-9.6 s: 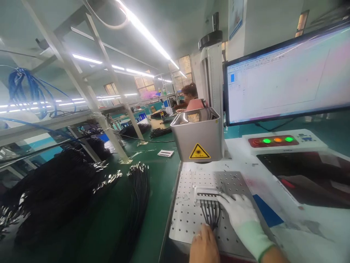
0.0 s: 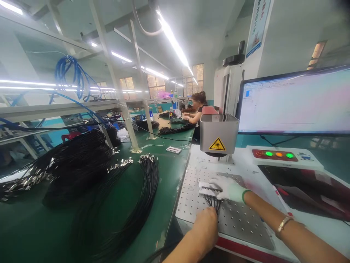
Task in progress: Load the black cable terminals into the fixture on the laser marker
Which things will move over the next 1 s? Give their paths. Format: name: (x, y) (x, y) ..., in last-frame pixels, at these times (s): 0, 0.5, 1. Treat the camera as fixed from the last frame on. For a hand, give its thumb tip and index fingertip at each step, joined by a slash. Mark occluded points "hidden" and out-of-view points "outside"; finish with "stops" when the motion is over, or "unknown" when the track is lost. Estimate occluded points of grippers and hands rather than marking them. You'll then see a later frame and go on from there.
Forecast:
right hand: (214, 191)/(212, 182) (221, 197)/(210, 185) (201, 192)/(200, 183)

